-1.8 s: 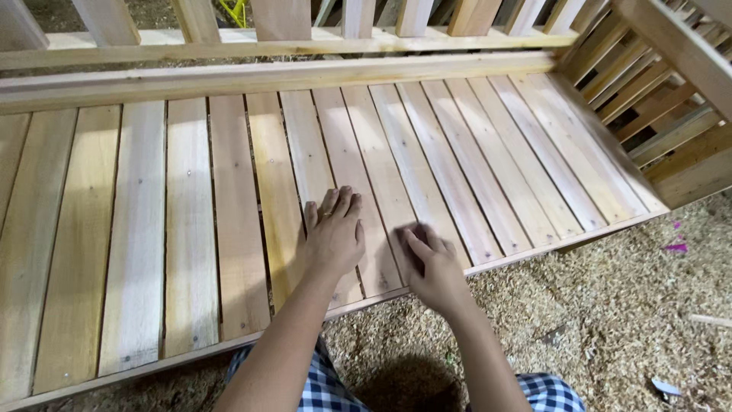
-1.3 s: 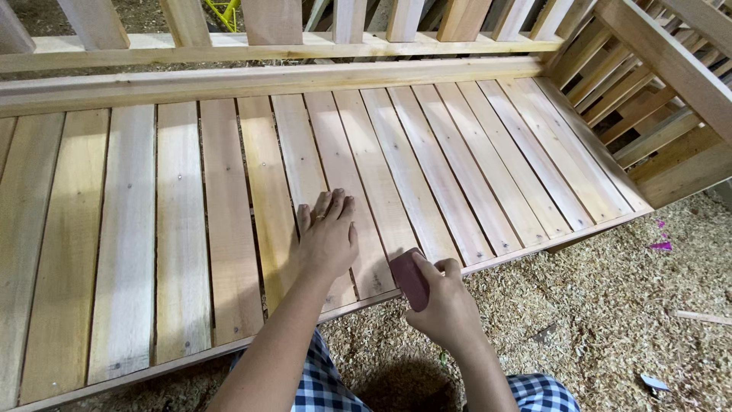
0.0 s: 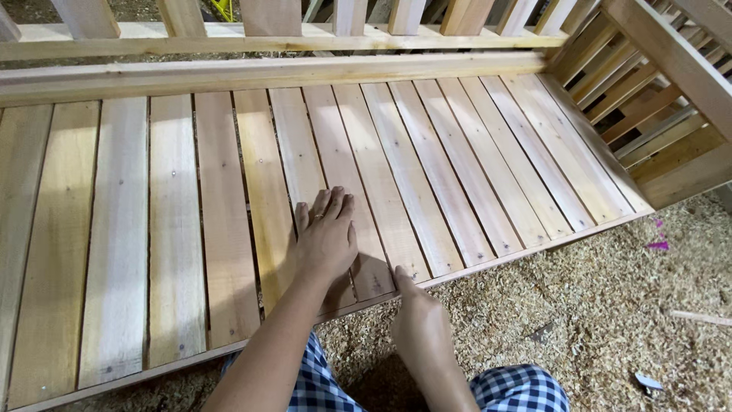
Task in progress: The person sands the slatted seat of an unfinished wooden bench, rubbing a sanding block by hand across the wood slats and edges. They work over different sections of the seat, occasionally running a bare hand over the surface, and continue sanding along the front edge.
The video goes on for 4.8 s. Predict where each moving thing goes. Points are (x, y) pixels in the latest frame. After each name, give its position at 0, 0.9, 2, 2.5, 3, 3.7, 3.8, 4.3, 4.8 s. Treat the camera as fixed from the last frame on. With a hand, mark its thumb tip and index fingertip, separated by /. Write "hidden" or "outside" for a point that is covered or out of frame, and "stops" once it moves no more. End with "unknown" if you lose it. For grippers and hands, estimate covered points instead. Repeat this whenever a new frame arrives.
folded maroon sandpaper: hidden hidden (384, 271) (389, 277) (386, 277) (456, 251) (454, 242) (370, 177) (387, 217)
left hand: (350, 225)/(348, 194) (347, 227)/(350, 200) (350, 226)/(347, 195) (347, 229)/(344, 195) (347, 229)/(342, 195) (393, 280)/(399, 260) (396, 272)/(400, 261) (334, 208)/(323, 176) (338, 209)/(333, 183)
right hand: (420, 313)/(405, 277) (391, 256)/(384, 235) (402, 312)/(389, 275) (404, 309)/(393, 273) (405, 311)/(389, 274) (474, 293)/(464, 253) (466, 280)/(457, 244) (343, 204)/(369, 169) (363, 246)/(386, 211)

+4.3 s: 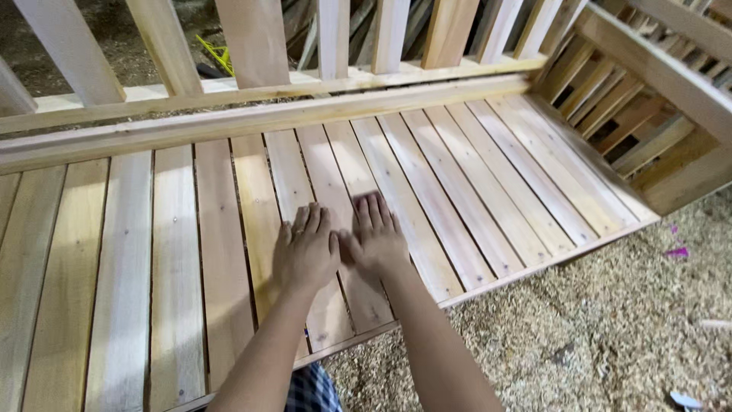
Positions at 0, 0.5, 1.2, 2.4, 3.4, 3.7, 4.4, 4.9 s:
folded maroon sandpaper: (368, 206) (388, 244) (409, 276) hidden (378, 316) (379, 313) (379, 295) (381, 316)
left hand: (335, 239)/(322, 209) (339, 240)/(333, 215) (378, 280)/(372, 243) (367, 272)/(369, 244) (366, 267)/(368, 248) (365, 269)/(368, 247) (363, 266)/(367, 245) (362, 263)/(366, 242)
right hand: (343, 235)/(367, 199) (365, 276)/(387, 239) (407, 308)/(409, 273) (413, 325)/(403, 312) (409, 336)/(393, 317) (409, 333)/(391, 314) (403, 316)/(387, 306) (406, 312)/(389, 307)

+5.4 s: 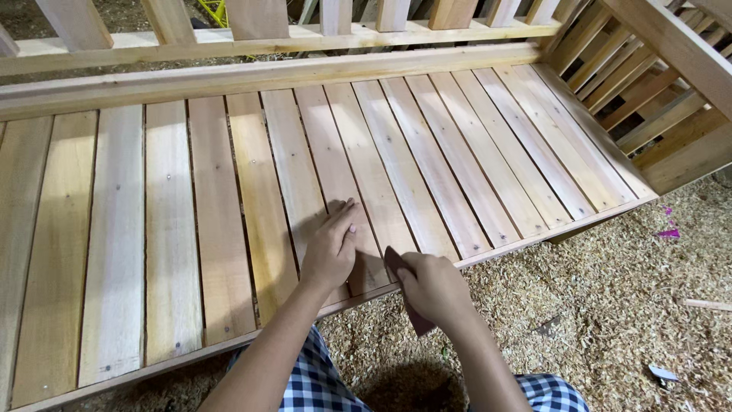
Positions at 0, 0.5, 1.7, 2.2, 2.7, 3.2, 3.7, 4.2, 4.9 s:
folded maroon sandpaper: (408, 291) (404, 307) (442, 292) (388, 292) (382, 285) (389, 298) (390, 296) (392, 295) (394, 287)
left hand: (354, 227)/(358, 205) (352, 227)/(357, 206) (372, 252)/(377, 211) (371, 240)/(367, 208) (371, 241)/(367, 209) (369, 242)/(370, 213) (380, 290)/(385, 225) (374, 254)/(387, 221) (377, 252)/(386, 220)
right hand: (403, 271)/(403, 273) (389, 264)/(387, 268) (441, 274)/(442, 270) (403, 304)/(397, 279) (405, 303)/(391, 273) (401, 297)/(390, 272) (436, 272)/(423, 255) (412, 294)/(394, 281) (414, 288)/(400, 274)

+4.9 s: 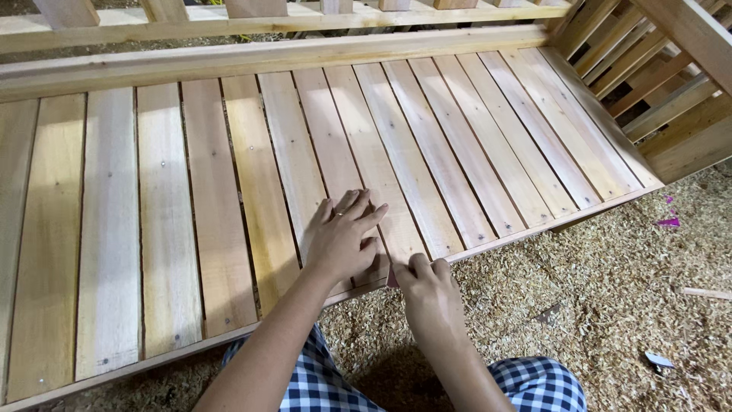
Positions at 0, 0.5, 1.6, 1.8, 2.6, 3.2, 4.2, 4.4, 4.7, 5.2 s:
folded maroon sandpaper: (395, 277) (393, 278) (400, 279) (391, 281) (386, 273) (387, 271) (393, 280) (390, 282) (389, 281) (419, 228)
left hand: (378, 242)/(387, 209) (377, 243)/(387, 208) (383, 247)/(387, 209) (382, 244)/(385, 208) (380, 235)/(381, 202) (378, 237)/(381, 203) (382, 236)/(382, 203) (378, 233)/(378, 198) (376, 233)/(377, 200) (330, 189)/(339, 158)
right hand: (415, 278)/(401, 264) (420, 290)/(399, 269) (411, 280)/(397, 267) (416, 289)/(395, 265) (411, 289)/(397, 265) (399, 281)/(390, 265) (416, 284)/(398, 269) (406, 283)/(393, 266) (408, 287)/(394, 265) (413, 239)/(412, 230)

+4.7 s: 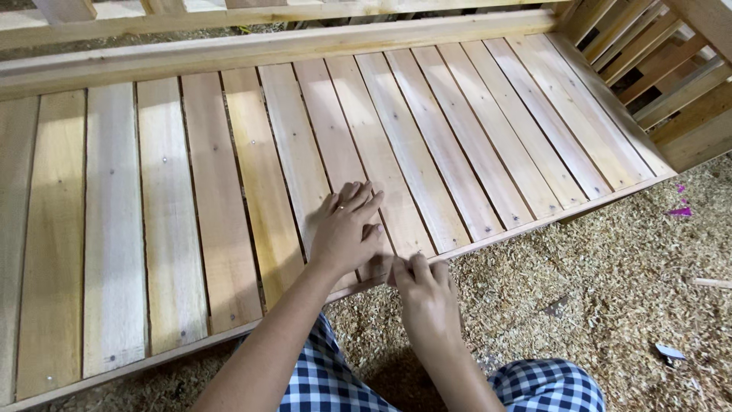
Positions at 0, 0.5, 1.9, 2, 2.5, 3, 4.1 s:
folded maroon sandpaper: (395, 275) (424, 221) (390, 176) (412, 242) (381, 160) (386, 212) (387, 180)
left hand: (380, 227)/(381, 193) (334, 182)/(342, 151) (320, 178)/(313, 153) (322, 181)/(313, 157) (333, 187)/(320, 157) (324, 161)/(307, 131) (302, 160)/(287, 134)
right hand: (413, 281)/(399, 259) (418, 232)/(417, 223) (346, 188)/(360, 153) (372, 259)/(381, 215) (345, 166)/(362, 134) (394, 233)/(382, 203) (351, 204)/(363, 152)

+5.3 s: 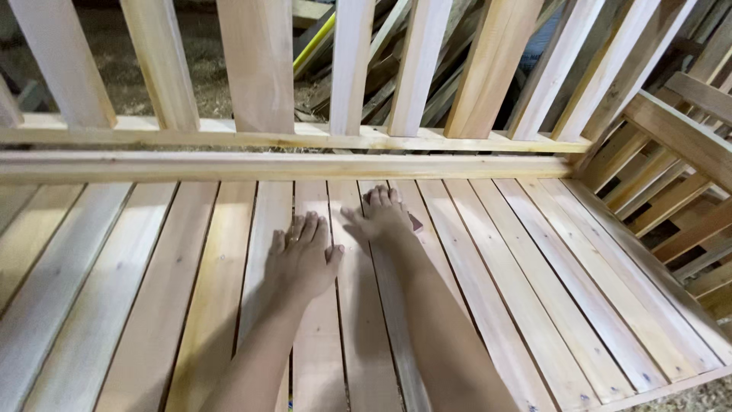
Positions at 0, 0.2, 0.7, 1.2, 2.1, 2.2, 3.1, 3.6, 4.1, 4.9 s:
folded maroon sandpaper: (393, 213) (411, 278) (390, 221) (379, 206) (428, 269) (457, 338) (421, 267) (456, 385) (393, 240) (405, 282)
left hand: (339, 246)/(319, 216) (337, 254)/(319, 223) (338, 254)/(320, 223) (339, 254)/(322, 221) (346, 259)/(329, 224) (345, 260)/(329, 224) (353, 273)/(326, 228) (340, 272)/(326, 232) (331, 260)/(324, 232) (331, 255)/(325, 228)
right hand: (342, 220)/(369, 196) (365, 299)/(396, 251) (341, 235)/(365, 203) (340, 209)/(358, 187) (394, 290)/(410, 248) (422, 356)/(434, 303) (383, 287)/(401, 246) (396, 398)/(402, 328) (343, 260)/(364, 216) (365, 312)/(383, 266)

